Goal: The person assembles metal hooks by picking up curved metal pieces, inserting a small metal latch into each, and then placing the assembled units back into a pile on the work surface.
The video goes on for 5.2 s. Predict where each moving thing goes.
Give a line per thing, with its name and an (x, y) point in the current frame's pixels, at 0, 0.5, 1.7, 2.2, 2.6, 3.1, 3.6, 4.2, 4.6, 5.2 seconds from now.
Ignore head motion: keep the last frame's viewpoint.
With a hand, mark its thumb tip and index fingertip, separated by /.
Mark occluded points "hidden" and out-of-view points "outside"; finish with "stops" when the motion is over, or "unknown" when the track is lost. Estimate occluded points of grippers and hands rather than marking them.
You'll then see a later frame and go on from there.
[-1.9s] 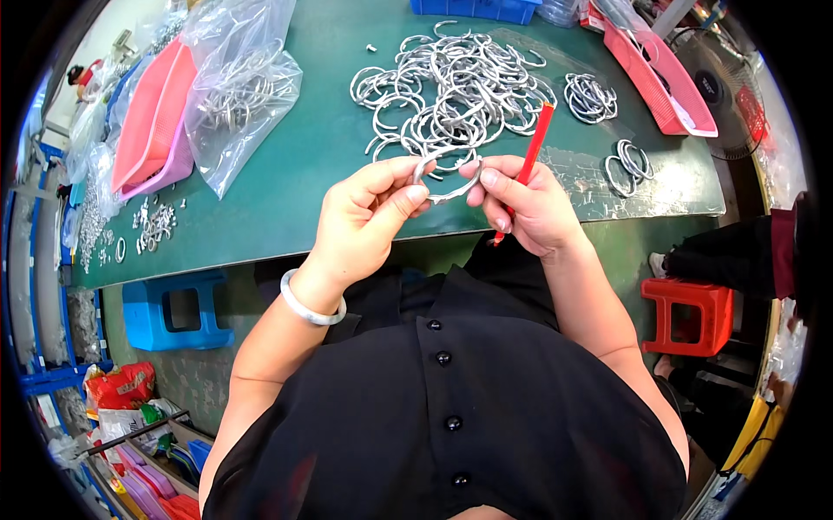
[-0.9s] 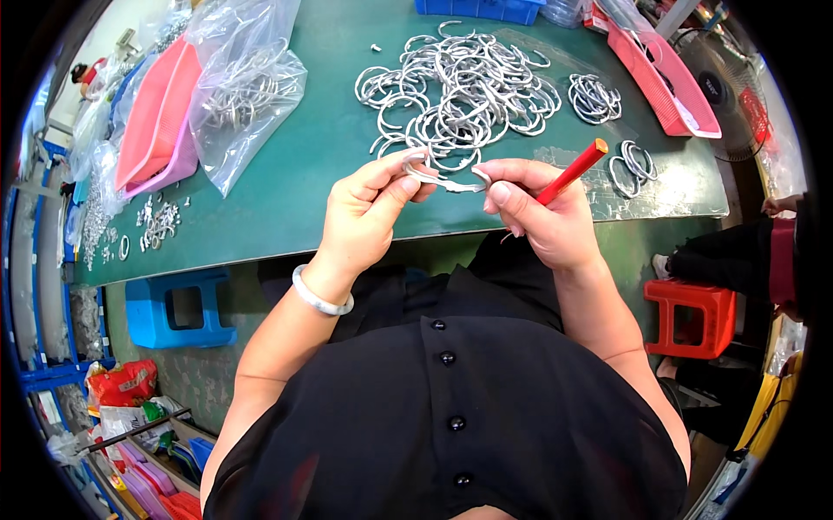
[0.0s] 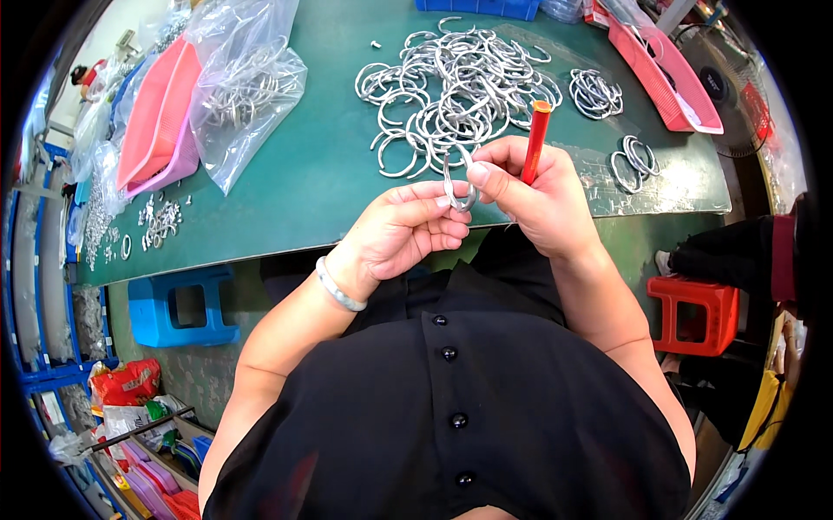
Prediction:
red marking pencil: (532, 159) (534, 156) (544, 164) (552, 174) (554, 176) (548, 175) stops
C-shaped silver metal piece: (458, 188) (458, 189) (450, 172) (452, 164) (453, 163) (431, 179) outside hidden hidden hidden
left hand: (443, 194)/(461, 194) (441, 193)/(461, 190) (415, 177)/(421, 155) (420, 186)/(418, 157) (415, 186)/(413, 148) (406, 169)/(408, 152) outside (379, 104)/(370, 103) (387, 118)/(374, 122) (389, 95)/(385, 101)
right hand: (476, 171)/(474, 168) (478, 170)/(476, 167) (495, 177)/(485, 165) (497, 194)/(489, 173) (498, 194)/(489, 176) (499, 187)/(491, 164) (506, 190)/(498, 173) stops

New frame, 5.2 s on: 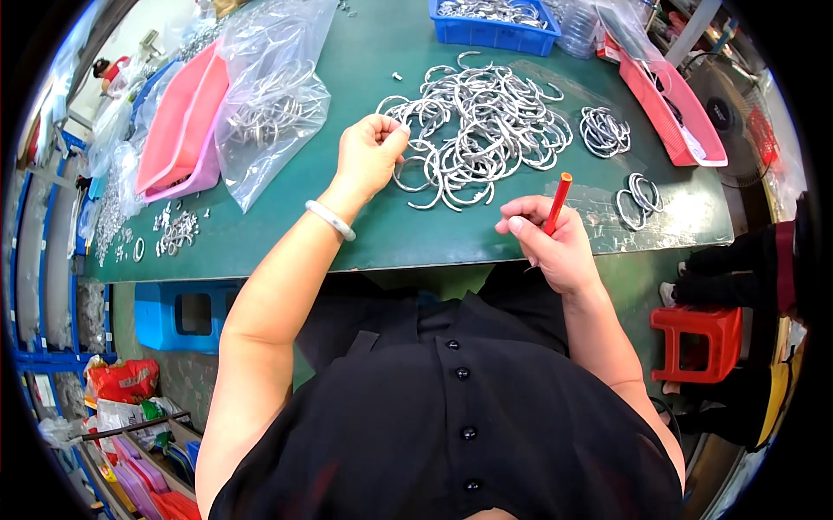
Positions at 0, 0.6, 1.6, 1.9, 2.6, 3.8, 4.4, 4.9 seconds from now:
C-shaped silver metal piece: (414, 156) (443, 148) (468, 237) (467, 236) (467, 235) (471, 229) (463, 226) (460, 237)
left hand: (410, 129)/(406, 135) (422, 161)/(415, 158) (430, 213)/(435, 192) (427, 215)/(438, 196) (427, 211)/(440, 202) (442, 238)/(446, 224) (420, 221)/(428, 204) (431, 211)/(446, 203)

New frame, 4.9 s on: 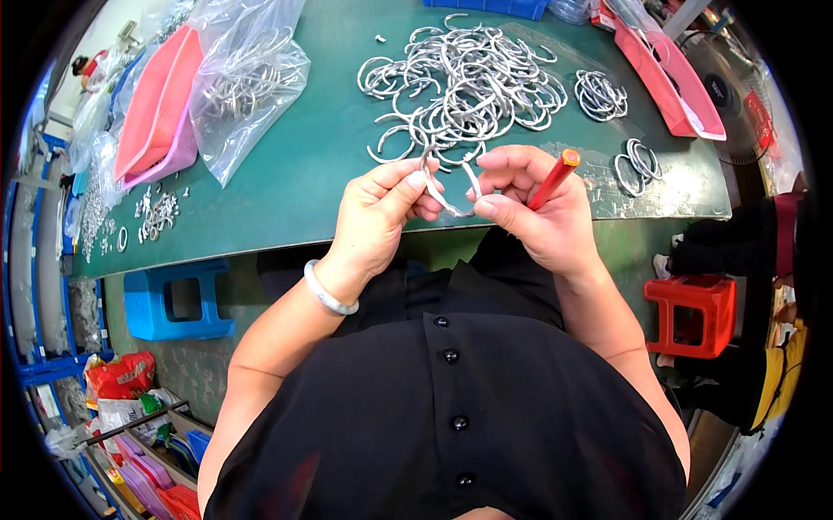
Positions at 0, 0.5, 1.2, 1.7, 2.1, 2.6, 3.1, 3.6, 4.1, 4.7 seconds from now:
red marking pencil: (547, 188) (541, 181) (549, 163) (544, 166) (540, 169) (543, 175) (551, 178) (545, 176) (549, 178) (555, 186)
C-shaped silver metal piece: (450, 199) (461, 201) (471, 192) (465, 189) (462, 192) (459, 177) (464, 175) (462, 177) (349, 31) hidden
left hand: (417, 173)/(434, 164) (440, 190)/(458, 190) (433, 183)/(446, 190) (422, 172)/(433, 182) (423, 174)/(433, 179) (419, 186)/(421, 170) (418, 201)/(428, 191) (421, 198)/(427, 188) (338, 61)/(328, 53) (374, 81)/(372, 68)
right hand: (483, 203)/(483, 166) (481, 196)/(486, 165) (506, 162)/(496, 170) unknown

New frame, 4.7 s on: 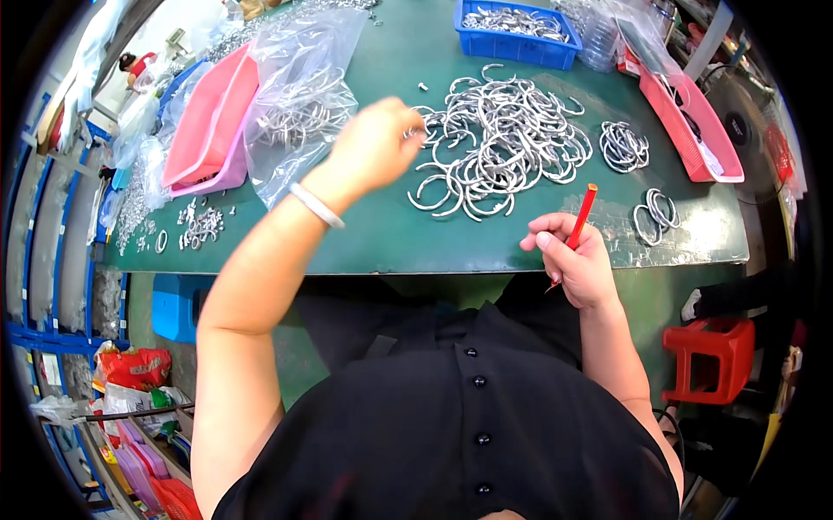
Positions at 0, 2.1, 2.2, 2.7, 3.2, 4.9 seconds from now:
red marking pencil: (574, 237) (537, 213) (537, 210) (567, 206) (556, 215) (543, 265)
C-shaped silver metal piece: hidden (485, 256) (486, 255) (497, 224) (488, 226) hidden
left hand: (417, 131)/(416, 119) (484, 226)/(482, 219) (487, 222)/(485, 213) (460, 216)/(480, 217) (452, 211)/(468, 216) unknown
right hand: (543, 236)/(535, 227) (505, 230)/(504, 229) (506, 228)/(506, 230) (536, 196)/(529, 203) (527, 205)/(520, 212) (505, 264)/(508, 263)

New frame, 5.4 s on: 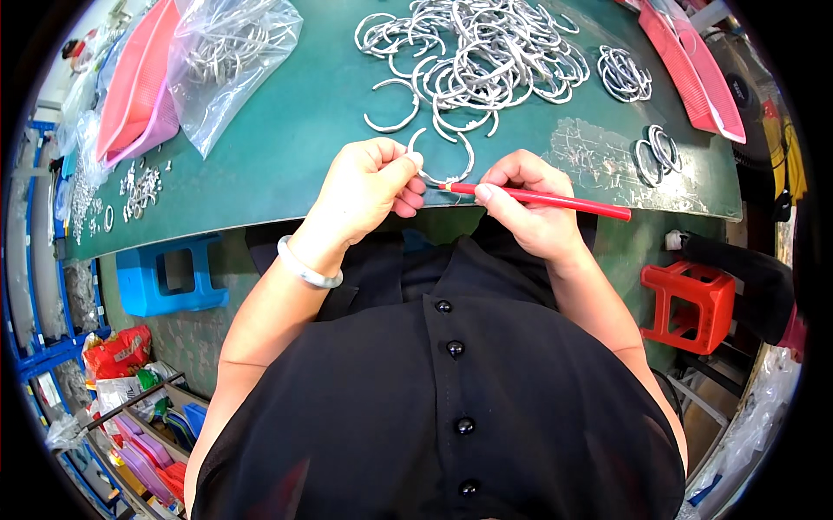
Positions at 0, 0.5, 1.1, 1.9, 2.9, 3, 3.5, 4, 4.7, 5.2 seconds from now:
red marking pencil: (535, 198) (533, 195) (535, 196) (535, 197) (586, 166) (592, 169) (543, 142) (543, 141) (538, 136) (550, 134)
C-shaped silver metal piece: hidden hidden (445, 173) hidden (437, 165) (435, 161) (443, 159) (450, 156) (447, 144) (445, 153)
right hand: (481, 192)/(493, 189) (482, 186)/(492, 185) (480, 188)/(490, 188) (481, 190)/(490, 191) (628, 139)/(559, 146) (623, 130)/(563, 155) (503, 128)/(499, 148) (500, 132)/(501, 152) (494, 126)/(491, 141) (496, 129)/(493, 140)

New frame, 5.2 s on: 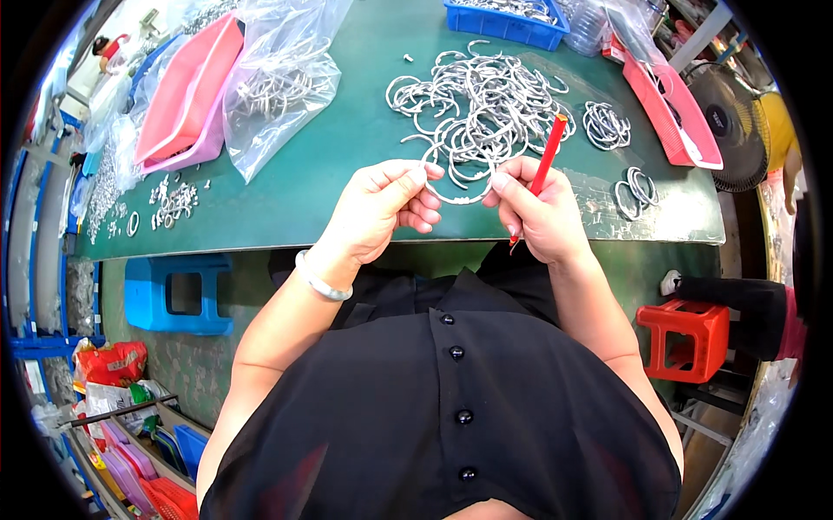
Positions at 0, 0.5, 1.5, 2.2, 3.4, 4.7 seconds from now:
red marking pencil: (539, 179) (542, 181) (557, 199) (537, 219) (537, 180) (546, 203)
C-shaped silver metal piece: (461, 195) (458, 196) (459, 181) (447, 189) (463, 202) (466, 173)
left hand: (420, 168)/(438, 174) (418, 173)/(439, 173) (422, 186)/(435, 160) (423, 178)/(439, 166) (444, 201)/(459, 210) (434, 202)/(429, 158)
right hand: (499, 177)/(496, 186) (496, 182)/(493, 186) (502, 192)/(498, 178) (476, 211)/(484, 190) (484, 188)/(486, 185) (503, 203)/(496, 188)

